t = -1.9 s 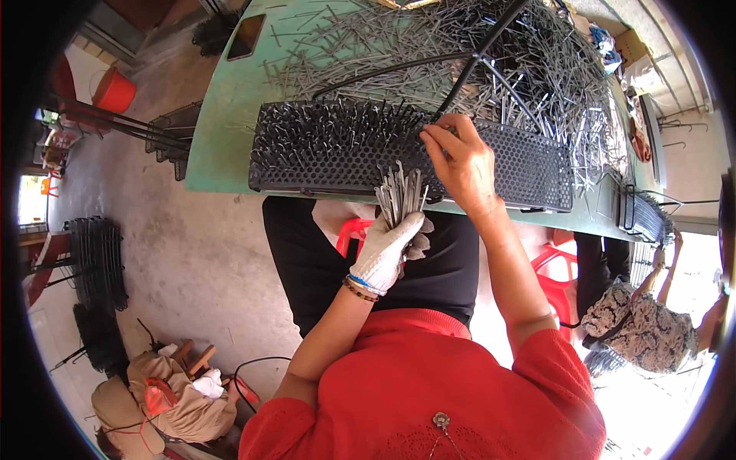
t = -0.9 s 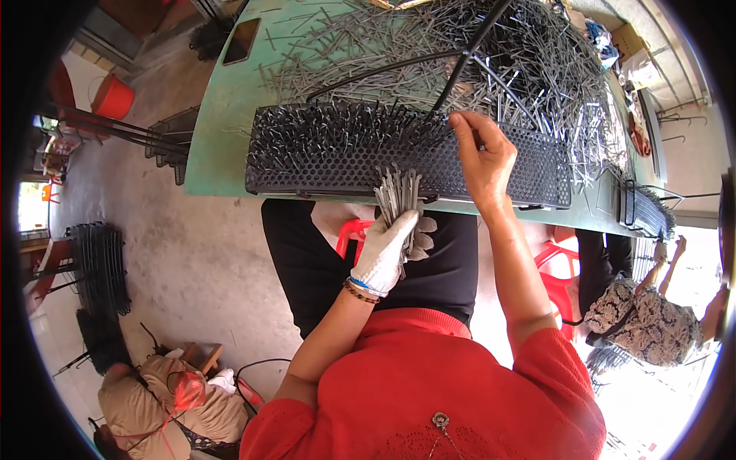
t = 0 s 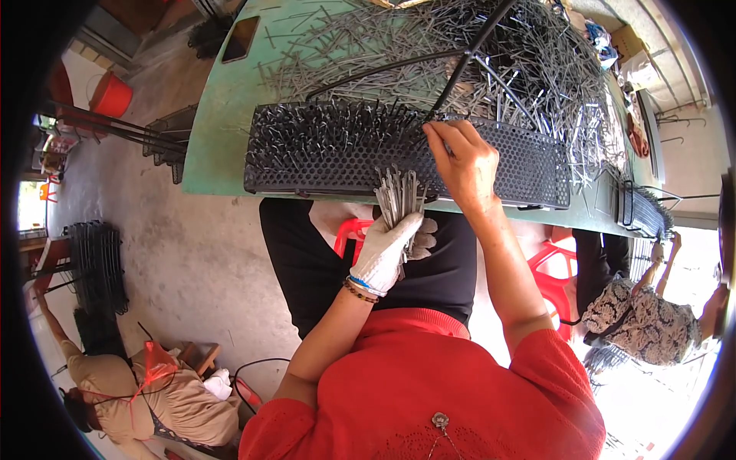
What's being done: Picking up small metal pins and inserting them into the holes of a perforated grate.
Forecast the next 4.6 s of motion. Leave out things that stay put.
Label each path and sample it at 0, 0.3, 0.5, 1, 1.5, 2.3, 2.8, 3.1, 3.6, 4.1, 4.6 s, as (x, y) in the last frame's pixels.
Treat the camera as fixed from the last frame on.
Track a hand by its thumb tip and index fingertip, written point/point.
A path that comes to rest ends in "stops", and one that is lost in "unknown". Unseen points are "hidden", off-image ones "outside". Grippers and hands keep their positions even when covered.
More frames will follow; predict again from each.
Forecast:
bundle of metal pins: (399, 200) (399, 199) (396, 197) (400, 199) (399, 200) (397, 197) (377, 201) stops
thin metal pin: hidden hidden (423, 196) (447, 132) (438, 132) hidden hidden hidden hidden hidden hidden
thin metal pin: hidden hidden hidden hidden hidden (415, 190) (419, 135) (400, 130) (387, 142) (391, 140) hidden
left hand: (417, 217)/(422, 215) (416, 215)/(422, 214) (415, 213)/(422, 211) (416, 216)/(420, 216) (419, 216)/(423, 218) (413, 213)/(421, 212) (397, 217)/(401, 215) stops
right hand: (433, 130)/(437, 124) (439, 143)/(444, 133) (428, 180)/(432, 174) (463, 125)/(465, 117) (448, 132)/(453, 120) (425, 176)/(430, 170) (437, 123)/(433, 121) (409, 125)/(415, 116) (399, 138)/(400, 129) (401, 138)/(402, 131) (404, 151)/(406, 140)

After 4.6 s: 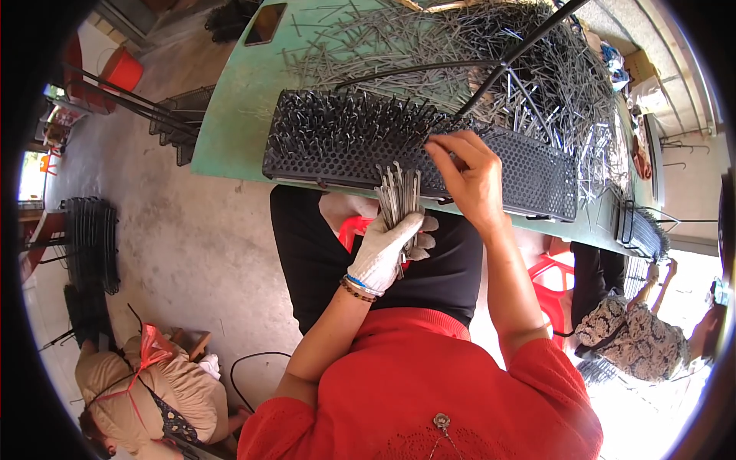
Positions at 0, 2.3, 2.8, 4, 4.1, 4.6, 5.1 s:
thin metal pin: hidden hidden hidden (444, 134) (445, 134) (425, 137) (420, 140)
right hand: (432, 151)/(434, 140) (443, 134)/(443, 124) (439, 167)/(442, 154) (458, 126)/(464, 120) (457, 124)/(464, 119) (440, 130)/(446, 125) (431, 138)/(436, 130)

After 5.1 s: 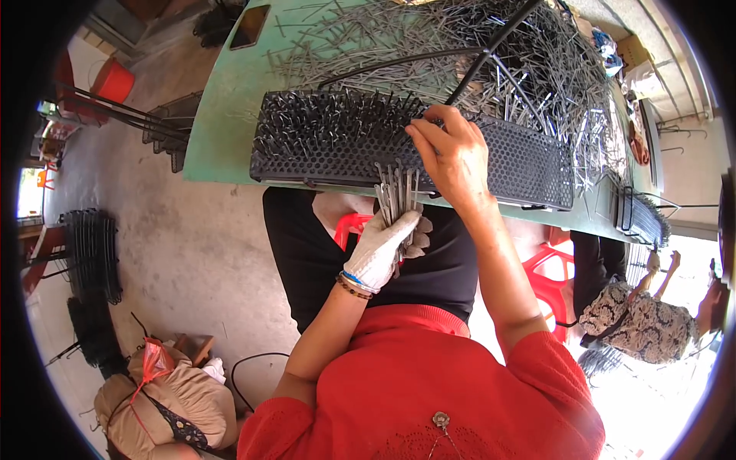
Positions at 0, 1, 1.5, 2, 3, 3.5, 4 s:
thin metal pin: hidden hidden hidden (449, 157) (441, 131) (440, 127) (432, 135)
right hand: (418, 131)/(422, 123) (456, 118)/(462, 114) (432, 137)/(438, 123) (461, 137)/(467, 125) (445, 132)/(454, 119) (446, 130)/(456, 117) (442, 136)/(449, 127)

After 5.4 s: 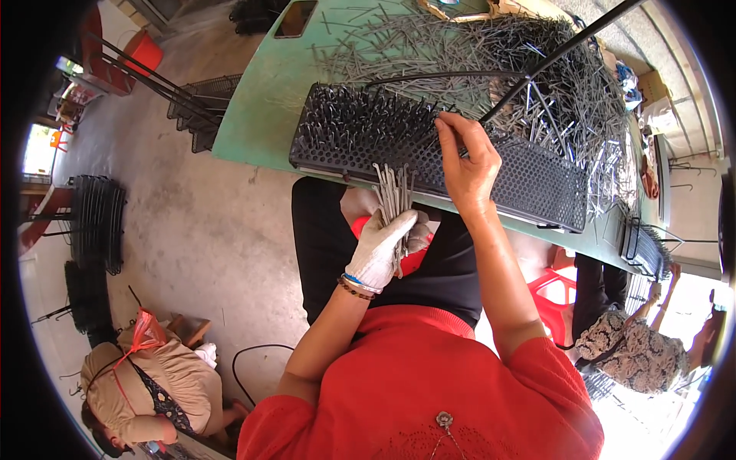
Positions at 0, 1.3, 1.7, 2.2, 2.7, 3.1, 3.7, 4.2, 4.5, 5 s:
bundle of metal pins: (394, 199) (405, 203) (407, 205) (410, 205) (415, 206) (412, 203) (410, 203) (422, 214) stops
thin metal pin: (431, 129) (418, 132) (417, 139) (411, 139) hidden hidden hidden hidden hidden hidden
thin metal pin: hidden hidden hidden hidden (426, 166) (422, 127) (414, 133) hidden hidden hidden
thin metal pin: hidden hidden hidden hidden hidden hidden hidden (415, 198) (424, 184) (451, 144)
left hand: (409, 211)/(415, 213) (419, 221)/(422, 218) (419, 223)/(422, 222) (422, 224)/(424, 224) (427, 224)/(429, 223) (420, 220)/(421, 220) (418, 218)/(421, 217) (433, 232)/(434, 227) (434, 232)/(432, 227) (431, 226)/(434, 223)
right hand: (443, 124)/(447, 114) (428, 133)/(427, 122) (430, 140)/(432, 127) (423, 144)/(421, 131) (431, 150)/(430, 147) (434, 123)/(441, 109) (422, 137)/(423, 125) (421, 186)/(424, 181) (428, 170)/(432, 170) (462, 132)/(466, 133)

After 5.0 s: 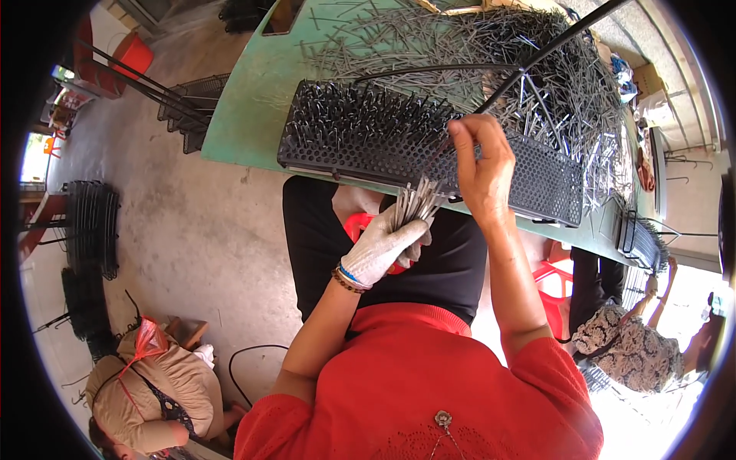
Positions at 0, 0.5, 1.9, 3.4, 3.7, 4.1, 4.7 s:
bundle of metal pins: (414, 208) (406, 206) (403, 202) (408, 221) (410, 226) (400, 221) (393, 197)
thin metal pin: (443, 140) (432, 121) hidden hidden hidden hidden hidden
left hand: (424, 224)/(427, 221) (419, 225)/(424, 217) (414, 219)/(420, 215) (413, 224)/(426, 229) (419, 234)/(427, 234) (411, 233)/(418, 231) (406, 209)/(411, 215)
right hand: (454, 128)/(458, 128) (441, 116)/(448, 115) (418, 174)/(416, 178) (451, 243)/(450, 238) (408, 287)/(408, 271) (432, 218)/(433, 207) (455, 158)/(468, 136)

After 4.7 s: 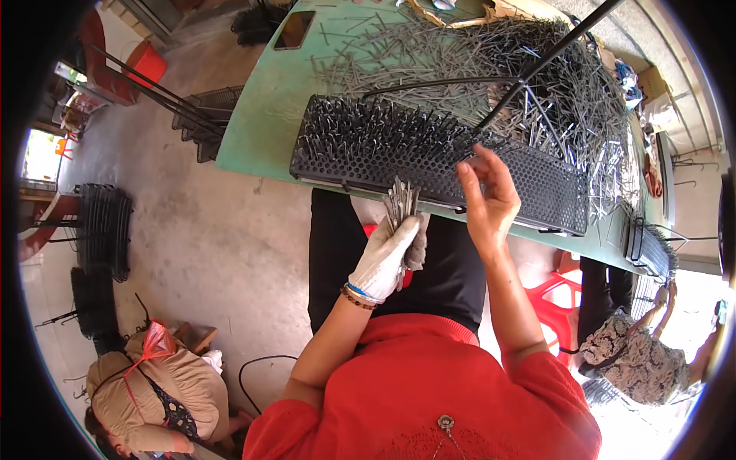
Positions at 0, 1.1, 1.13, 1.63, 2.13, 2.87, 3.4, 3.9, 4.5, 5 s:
bundle of metal pins: (400, 208) (387, 204) (387, 205) (385, 202) (411, 220) (399, 212) (401, 214) (403, 213) (396, 210) (397, 210)
thin metal pin: (457, 168) (427, 147) (427, 147) hidden hidden hidden hidden hidden hidden hidden
thin metal pin: hidden hidden hidden hidden (423, 210) (447, 205) (447, 146) (451, 143) (447, 146) (444, 141)
left hand: (412, 220)/(418, 226) (400, 219)/(407, 217) (399, 219)/(406, 217) (412, 213)/(415, 196) (425, 232)/(432, 228) (413, 221)/(420, 224) (413, 221)/(420, 230) (417, 226)/(421, 225) (408, 221)/(414, 221) (412, 225)/(415, 220)
right hand: (459, 170)/(472, 148) (434, 151)/(436, 139) (434, 152)/(436, 139) (469, 204)/(433, 188) (432, 201)/(427, 195) (460, 194)/(461, 178) (459, 142)/(464, 128) (462, 145)/(467, 132) (458, 148)/(461, 137) (456, 143)/(459, 132)

